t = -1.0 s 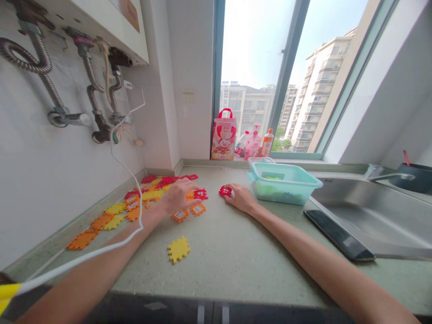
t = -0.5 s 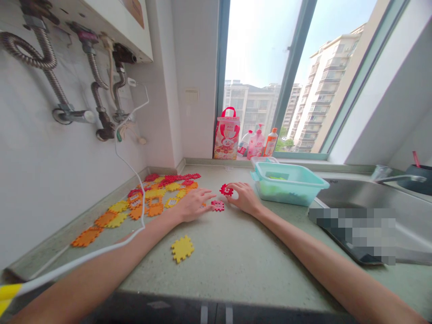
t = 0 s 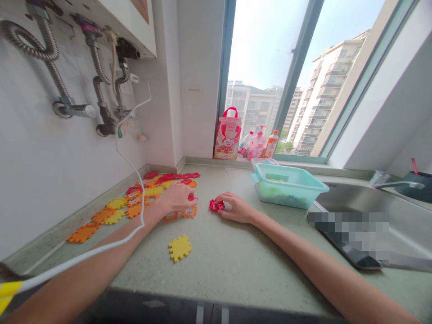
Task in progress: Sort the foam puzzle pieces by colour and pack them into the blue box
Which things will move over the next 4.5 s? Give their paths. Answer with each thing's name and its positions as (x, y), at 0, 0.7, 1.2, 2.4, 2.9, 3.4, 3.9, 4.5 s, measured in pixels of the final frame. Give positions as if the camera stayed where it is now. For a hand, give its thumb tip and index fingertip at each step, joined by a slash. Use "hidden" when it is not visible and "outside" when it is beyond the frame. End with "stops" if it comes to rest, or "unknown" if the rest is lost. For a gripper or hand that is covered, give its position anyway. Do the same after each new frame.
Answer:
stack of red puzzle pieces: (217, 205) (219, 202) (223, 195) (214, 206) (217, 208) (219, 203) (224, 191) (215, 206)
red puzzle piece: hidden hidden hidden hidden hidden (168, 175) (214, 210) hidden
left hand: (195, 199)/(192, 200) (189, 190)/(192, 186) (199, 196)/(199, 188) (179, 178)/(180, 179) (168, 180)/(168, 180) (170, 177)/(168, 173) (209, 215)/(217, 189) (170, 177)/(172, 172)
right hand: (219, 212)/(215, 206) (220, 208)/(219, 203) (223, 202)/(222, 195) (216, 212)/(213, 206) (218, 214)/(216, 209) (219, 210)/(218, 203) (224, 197)/(225, 191) (218, 210)/(216, 204)

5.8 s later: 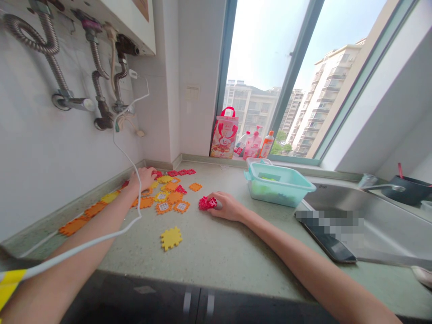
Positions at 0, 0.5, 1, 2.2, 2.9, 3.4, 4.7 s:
stack of red puzzle pieces: (207, 203) (206, 203) (208, 202) (212, 199) (294, 176) (290, 179) (282, 181)
red puzzle piece: (157, 174) (189, 179) hidden hidden hidden hidden hidden
left hand: (156, 174)/(155, 172) (190, 180)/(193, 178) (205, 201)/(211, 199) (196, 194)/(198, 191) stops
right hand: (209, 210)/(206, 203) (213, 197)/(212, 187) (209, 208)/(208, 197) (214, 205)/(212, 195) (289, 177)/(297, 174) (288, 180)/(290, 180) (285, 179)/(286, 181)

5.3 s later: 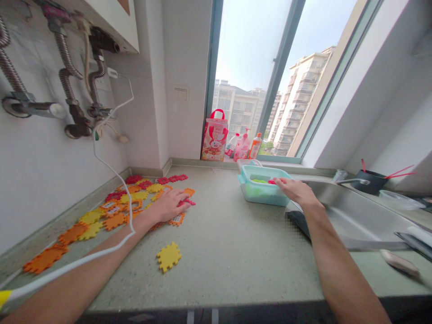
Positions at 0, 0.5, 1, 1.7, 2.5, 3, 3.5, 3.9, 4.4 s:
plain yellow puzzle piece: (169, 257) (169, 257) (169, 257) (169, 257) (169, 257) (169, 257) (169, 257) (169, 257) (198, 222)
left hand: (190, 204)/(191, 198) (190, 205)/(191, 199) (189, 205)/(191, 198) (190, 205)/(191, 198) (188, 204)/(187, 196) (171, 191)/(168, 188) (150, 185)/(146, 184) (177, 202)/(179, 196) (183, 194)/(181, 190)
right hand: (275, 179)/(277, 182) (270, 179)/(273, 185) (269, 179)/(271, 184) (268, 179)/(269, 183) (268, 180)/(270, 182) (269, 182)/(271, 181) (268, 180)/(269, 181) (209, 226)/(199, 212) (203, 229)/(202, 224)

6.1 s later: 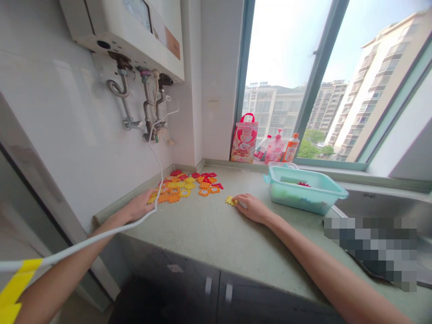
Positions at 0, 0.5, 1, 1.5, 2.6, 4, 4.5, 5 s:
plain yellow puzzle piece: (231, 201) (233, 201) (232, 199) (238, 202) (224, 210) (235, 206) (237, 207) (234, 205)
yellow puzzle piece: (153, 197) (164, 215) (199, 201) (214, 197) (211, 212) (227, 211) (226, 207) (224, 205)
plain orange puzzle piece: hidden (188, 207) (218, 198) hidden hidden hidden (198, 194) (198, 194)
left hand: (159, 201)/(159, 193) (163, 223)/(168, 214) (204, 204)/(201, 201) (222, 201)/(213, 195) (214, 194)/(215, 195) (217, 202)/(225, 206) (226, 215)/(226, 207) (219, 209)/(224, 204)
right hand: (237, 205)/(233, 202) (237, 205)/(233, 203) (236, 206)/(233, 202) (237, 206)/(240, 203) (229, 219)/(227, 213) (237, 212)/(234, 206) stops

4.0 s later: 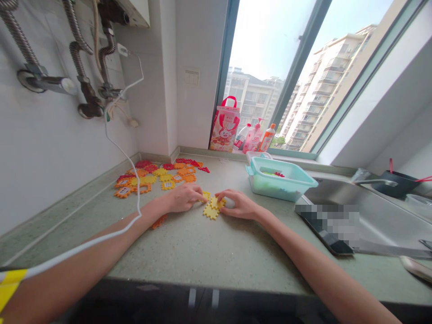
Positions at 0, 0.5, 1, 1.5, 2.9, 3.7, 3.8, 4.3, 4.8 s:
plain yellow puzzle piece: (219, 203) (221, 205) (218, 203) (218, 202) (220, 200) (228, 181) (258, 163) (276, 173) (281, 174)
yellow puzzle piece: (211, 211) (210, 206) (207, 204) (205, 207) (203, 197) hidden hidden hidden hidden
left hand: (198, 200)/(207, 205) (209, 216)/(209, 205) (201, 209)/(206, 202) (199, 213)/(206, 204) (203, 204)/(205, 190) (205, 211)/(209, 182) (204, 211)/(209, 185) (206, 214)/(208, 194) (159, 180)/(153, 183)
right hand: (221, 210)/(218, 203) (219, 212)/(220, 202) (220, 212)/(219, 204) (222, 212)/(220, 203) (221, 205)/(218, 199) (233, 188)/(230, 182) (256, 172)/(256, 167) (279, 169)/(283, 170) (230, 205)/(223, 201)

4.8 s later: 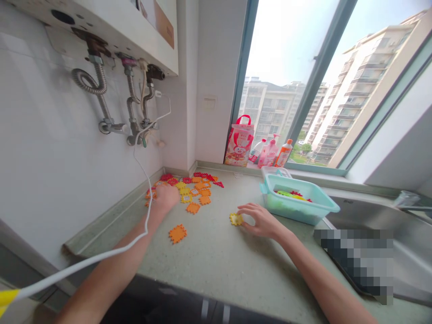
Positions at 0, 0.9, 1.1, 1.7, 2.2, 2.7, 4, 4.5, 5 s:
yellow puzzle piece with white centre: (236, 220) (235, 207) (231, 211) hidden hidden hidden hidden hidden hidden
stack of yellow puzzle pieces: hidden hidden (228, 208) (223, 214) (225, 217) (275, 183) (288, 194) stops
left hand: (180, 193)/(175, 196) (219, 219)/(222, 216) (222, 226)/(227, 220) (218, 233)/(214, 220) (218, 226)/(220, 215) (218, 222)/(219, 214) unknown
right hand: (243, 223)/(236, 218) (240, 214)/(236, 210) (237, 215)/(233, 208) (229, 217)/(224, 212) (231, 225)/(228, 220) (273, 190)/(275, 184) unknown

